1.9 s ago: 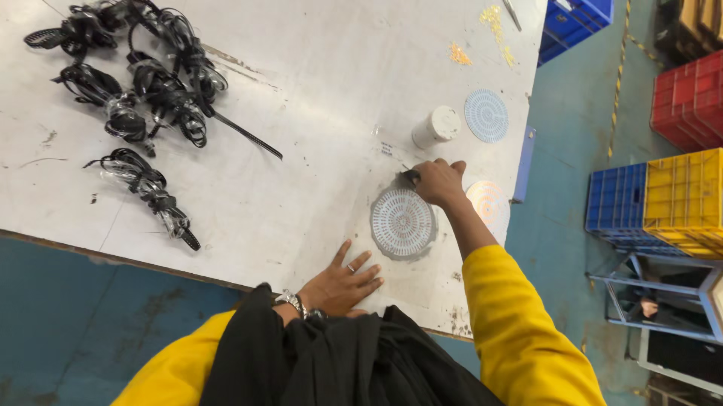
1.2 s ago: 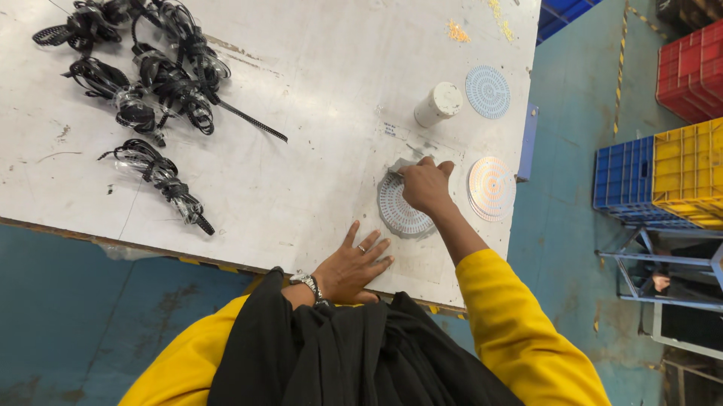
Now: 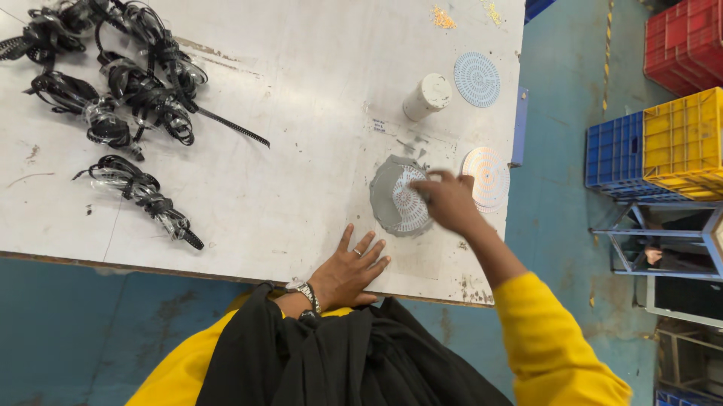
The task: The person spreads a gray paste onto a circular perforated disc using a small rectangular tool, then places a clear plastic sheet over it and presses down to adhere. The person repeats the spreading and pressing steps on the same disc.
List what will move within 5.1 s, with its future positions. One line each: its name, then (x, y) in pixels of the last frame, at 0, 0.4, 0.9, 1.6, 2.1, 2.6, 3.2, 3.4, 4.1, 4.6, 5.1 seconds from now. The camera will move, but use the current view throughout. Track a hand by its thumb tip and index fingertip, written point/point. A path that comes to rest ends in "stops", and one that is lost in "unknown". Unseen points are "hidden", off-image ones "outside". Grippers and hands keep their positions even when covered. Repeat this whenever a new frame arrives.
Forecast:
small dark rectangular scraper: (416, 187) (399, 161) (423, 188) (406, 206) (415, 219) (417, 198) (404, 160) (392, 163) (385, 214) (395, 197) (377, 179)
left hand: (375, 303)/(387, 258) (370, 303)/(381, 259) (368, 302)/(378, 258) (369, 303)/(381, 259) (369, 304)/(381, 258) (371, 303)/(381, 258) (373, 303)/(383, 258) (374, 303)/(385, 259) (374, 299)/(384, 257) (363, 302)/(376, 255) (361, 298)/(372, 255)
right hand: (423, 196)/(409, 186) (419, 163)/(400, 164) (436, 192)/(421, 188) (428, 224)/(404, 204) (423, 222)/(415, 219) (420, 196)/(427, 194) (408, 160)/(402, 155) (396, 164)/(387, 160) (404, 212)/(383, 215) (406, 199)/(389, 201) (394, 183)/(372, 183)

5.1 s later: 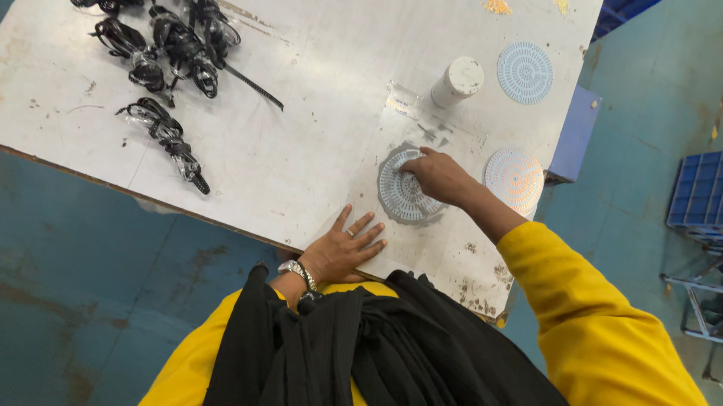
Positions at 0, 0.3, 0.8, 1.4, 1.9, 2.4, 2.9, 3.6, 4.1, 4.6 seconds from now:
small dark rectangular scraper: (404, 169) (402, 214) (419, 188) (421, 188) (414, 156) (426, 174) (433, 203) (414, 218) (417, 177) (413, 214)
left hand: (365, 283)/(384, 243) (364, 282)/(383, 242) (364, 281)/(382, 244) (362, 282)/(380, 244) (355, 283)/(382, 247) (360, 262)/(382, 247) (360, 263)/(380, 246) (361, 266)/(380, 245) (358, 285)/(382, 245) (364, 277)/(380, 246)
right hand: (421, 175)/(399, 172) (420, 214)/(399, 211) (433, 199)/(416, 191) (437, 194)/(417, 191) (430, 158)/(412, 157) (451, 176)/(426, 174) (445, 212)/(428, 202) (426, 227)/(413, 214) (430, 177)/(415, 172) (429, 221)/(413, 210)

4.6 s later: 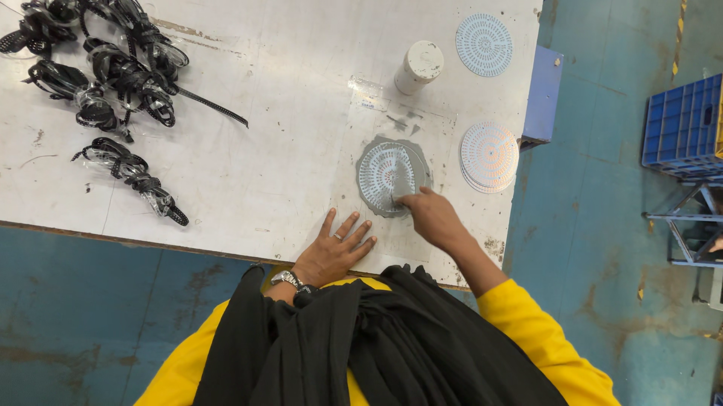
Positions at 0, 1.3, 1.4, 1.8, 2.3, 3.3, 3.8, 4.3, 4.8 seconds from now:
small dark rectangular scraper: (400, 202) (393, 203) (396, 208) (390, 147) (397, 140) (388, 171) (380, 157) (390, 206) (403, 141)
right hand: (417, 206)/(399, 198) (412, 212)/(392, 204) (417, 220)/(394, 211) (408, 156)/(389, 152) (410, 144)/(395, 137) (403, 173)/(382, 168) (399, 164)/(379, 158) (408, 205)/(387, 204) (419, 150)/(396, 140)

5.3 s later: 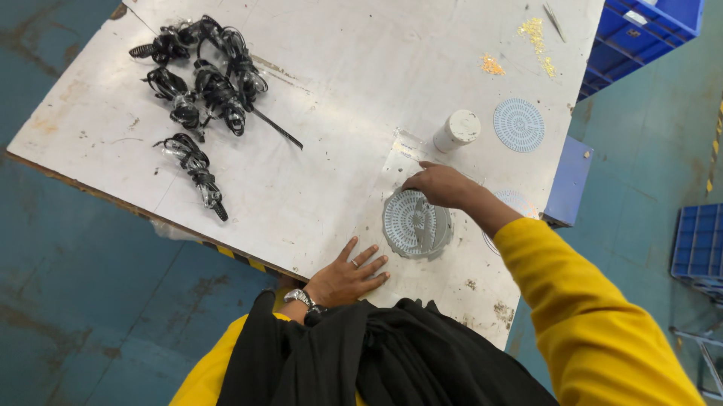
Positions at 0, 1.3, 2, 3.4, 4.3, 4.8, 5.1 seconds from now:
small dark rectangular scraper: (406, 187) (414, 198) (433, 231) (392, 225) (455, 173) (454, 155) (454, 155)
left hand: (373, 290)/(389, 274) (360, 315)/(384, 273) (367, 316)/(385, 273) (367, 320)/(392, 278) (365, 295)/(383, 279) (363, 293)/(382, 279) (362, 317)/(378, 280)
right hand: (423, 189)/(403, 190) (436, 199)/(413, 198) (450, 232)/(424, 230) (413, 231)/(394, 228) (458, 180)/(468, 136) (464, 165)/(508, 138) (453, 278)/(476, 260)

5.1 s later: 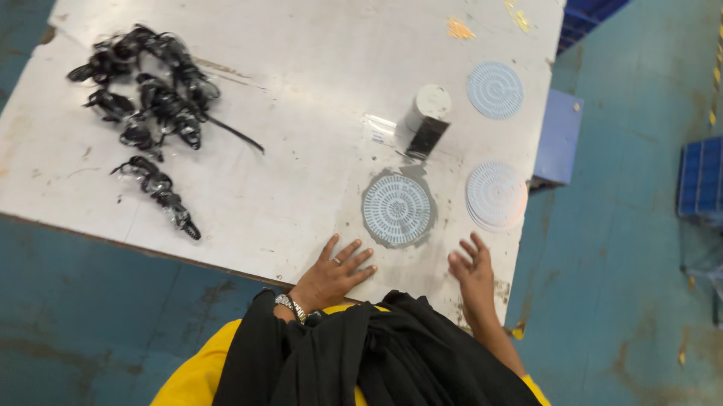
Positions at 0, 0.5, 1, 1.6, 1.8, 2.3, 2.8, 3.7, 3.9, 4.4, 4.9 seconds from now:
clear plastic stencil sheet: (398, 212) (396, 211) (406, 199) (416, 179) (422, 197) (418, 182) (421, 162) (417, 180) (416, 179) (420, 177) (421, 187)
white patterned circular disc: (398, 210) (398, 210) (398, 210) (369, 179) (329, 143) (313, 50) stops
white patterned circular disc: (497, 194) (497, 194) (497, 194) (497, 194) (497, 194) (497, 194) (497, 194) (492, 190) (503, 189) (434, 243) (406, 220)
left hand: (364, 306)/(375, 268) (357, 290)/(371, 261) (377, 224)/(371, 223) (422, 200)/(422, 203) (428, 228)/(422, 232) (420, 229)/(412, 234) (379, 193)/(380, 193) (341, 193)/(339, 190) (337, 195)/(335, 191) (351, 191)/(347, 191) (361, 200)/(357, 198)
right hand: (451, 255)/(473, 234) (429, 268)/(451, 254) (482, 261)/(453, 248) (417, 208)/(408, 197) (401, 199)/(390, 186) (363, 174)/(359, 164) (505, 225)/(543, 227) (487, 179)/(499, 177) (508, 178)/(507, 177) (444, 222)/(442, 213) (422, 223)/(431, 211)

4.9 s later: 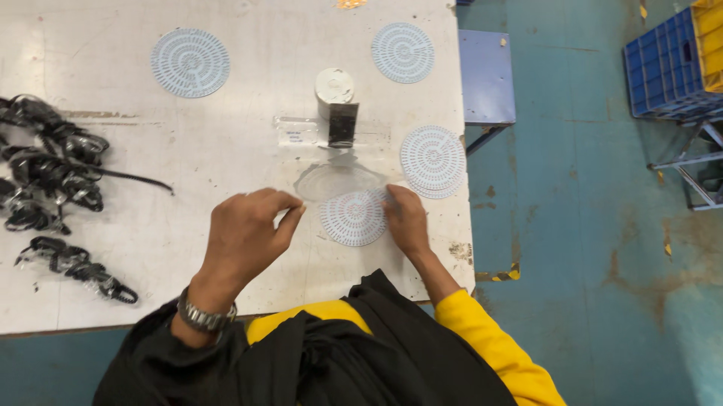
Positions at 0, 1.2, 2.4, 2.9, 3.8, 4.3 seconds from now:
clear plastic stencil sheet: (341, 184) (344, 194) (355, 210) (345, 203) (353, 207) (353, 206)
white patterned circular disc: (354, 213) (354, 212) (352, 208) (347, 206) (343, 204) (342, 203)
left hand: (300, 209)/(296, 207) (293, 227)/(304, 215) (330, 289)/(341, 263) (338, 276)/(339, 253) (357, 279)/(354, 257) (358, 282)/(355, 259)
right hand: (384, 204)/(390, 190) (375, 243)/(387, 210) (388, 247)/(402, 211) (377, 235)/(387, 196) (386, 230)/(393, 189) (385, 232)/(393, 189)

